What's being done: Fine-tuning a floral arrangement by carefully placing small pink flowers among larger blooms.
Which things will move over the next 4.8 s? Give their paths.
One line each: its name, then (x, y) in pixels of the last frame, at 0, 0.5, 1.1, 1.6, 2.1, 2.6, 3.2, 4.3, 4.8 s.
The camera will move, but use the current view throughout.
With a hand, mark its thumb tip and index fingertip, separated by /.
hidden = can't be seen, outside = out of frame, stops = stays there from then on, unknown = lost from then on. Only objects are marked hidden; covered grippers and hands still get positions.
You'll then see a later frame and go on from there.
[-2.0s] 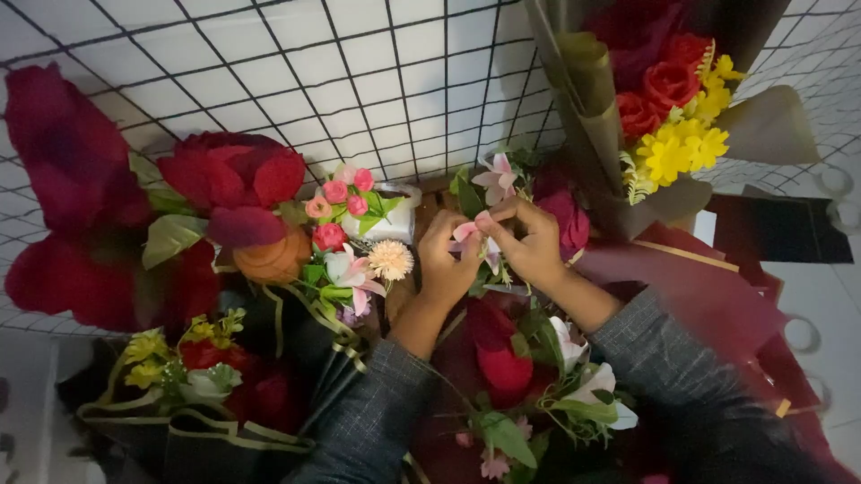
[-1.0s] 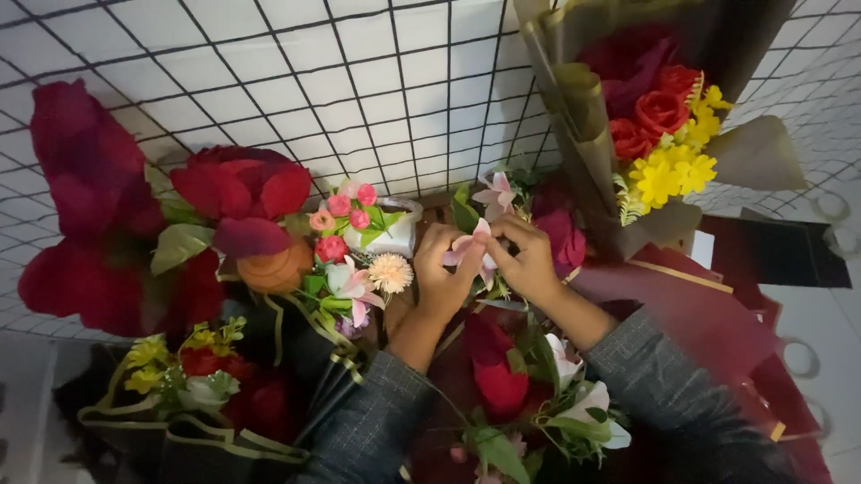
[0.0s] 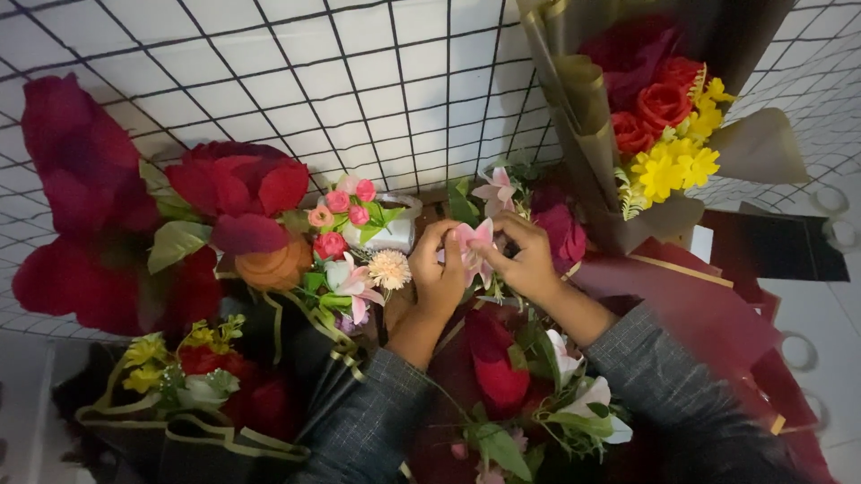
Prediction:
left hand: (447, 229)/(461, 225) (466, 238)/(464, 226) (451, 232)/(455, 229) (468, 240)/(457, 221) (445, 234)/(456, 227) (468, 237)/(463, 225) (450, 232)/(451, 223) (455, 227)/(463, 241) (469, 233)/(470, 239)
right hand: (473, 243)/(484, 238) (473, 239)/(481, 234) (474, 241)/(480, 228) (490, 224)/(488, 233) (480, 230)/(483, 232) (475, 235)/(481, 235) (466, 248)/(486, 248) (477, 232)/(478, 230) (480, 230)/(485, 231)

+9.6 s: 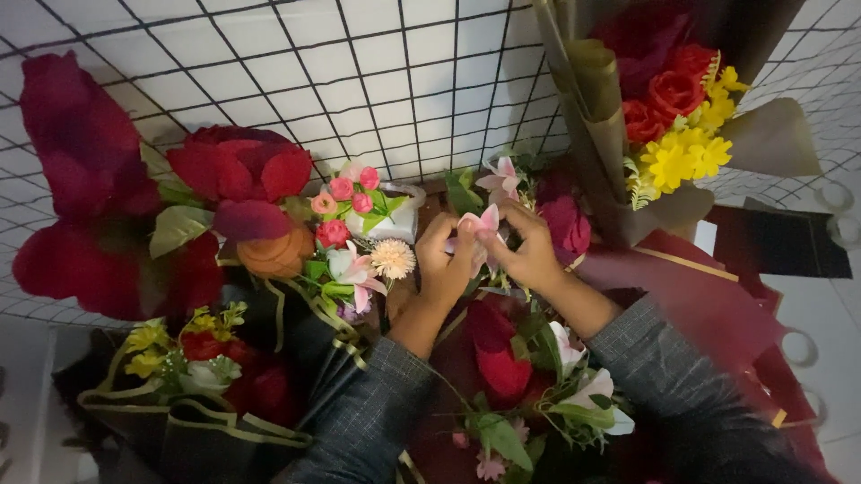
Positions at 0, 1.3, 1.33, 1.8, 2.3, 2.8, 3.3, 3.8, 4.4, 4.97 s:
left hand: (467, 220)/(471, 234) (454, 220)/(464, 231) (456, 220)/(465, 231) (459, 218)/(469, 230) (459, 220)/(469, 233) (456, 226)/(469, 227) (469, 224)/(471, 226) (460, 224)/(470, 225) (470, 225)/(471, 224) (448, 230)/(460, 225)

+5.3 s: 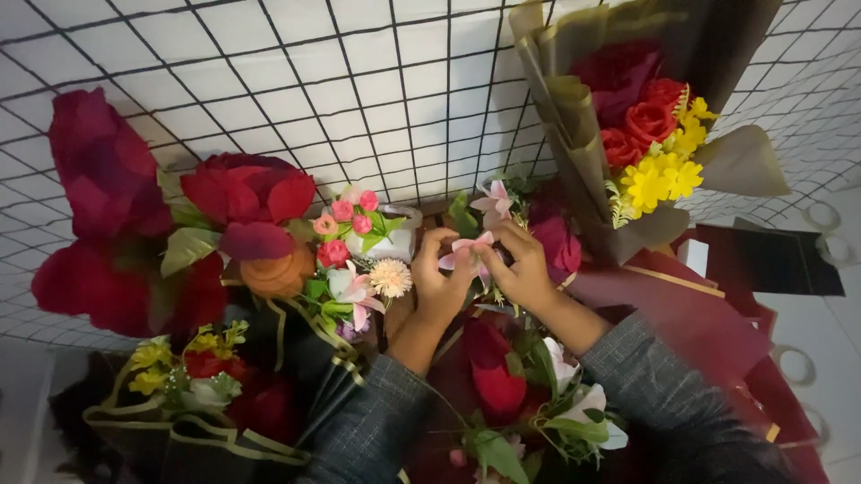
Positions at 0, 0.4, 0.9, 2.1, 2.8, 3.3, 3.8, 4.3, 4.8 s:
left hand: (462, 245)/(455, 234) (456, 240)/(461, 249) (459, 242)/(460, 239) (457, 240)/(459, 235) (448, 242)/(457, 241) (463, 239)/(464, 245) (456, 240)/(461, 250) (455, 240)/(463, 249) (453, 241)/(458, 241)

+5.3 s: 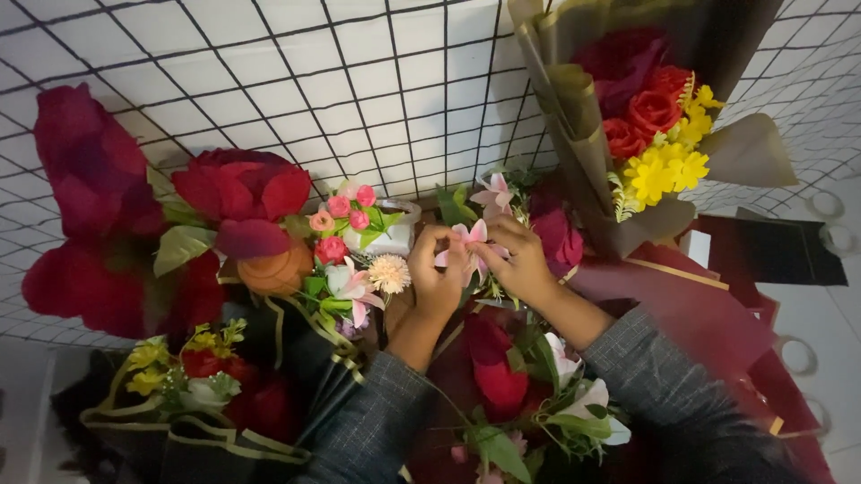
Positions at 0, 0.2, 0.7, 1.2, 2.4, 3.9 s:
left hand: (452, 236)/(457, 238) (453, 239)/(451, 233) (446, 239)/(445, 225) (468, 233)/(469, 240) (452, 230)/(462, 247) (453, 230)/(457, 225)

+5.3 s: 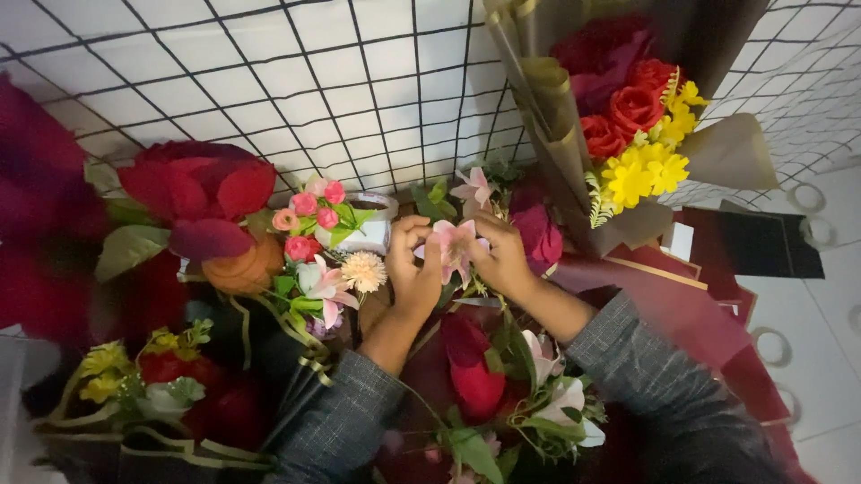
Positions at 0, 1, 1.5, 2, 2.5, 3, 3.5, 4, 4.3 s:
left hand: (429, 234)/(424, 223) (428, 229)/(438, 243) (450, 234)/(446, 244) (425, 229)/(435, 241) (442, 228)/(445, 248) (447, 231)/(445, 236) (426, 231)/(441, 236) (442, 238)/(425, 221) (418, 236)/(407, 222)
right hand: (461, 232)/(460, 240) (453, 235)/(457, 237) (451, 237)/(460, 244) (445, 241)/(457, 242) (461, 230)/(459, 238) (452, 237)/(460, 239) (453, 238)/(455, 241) (455, 236)/(462, 238) (444, 240)/(454, 241)

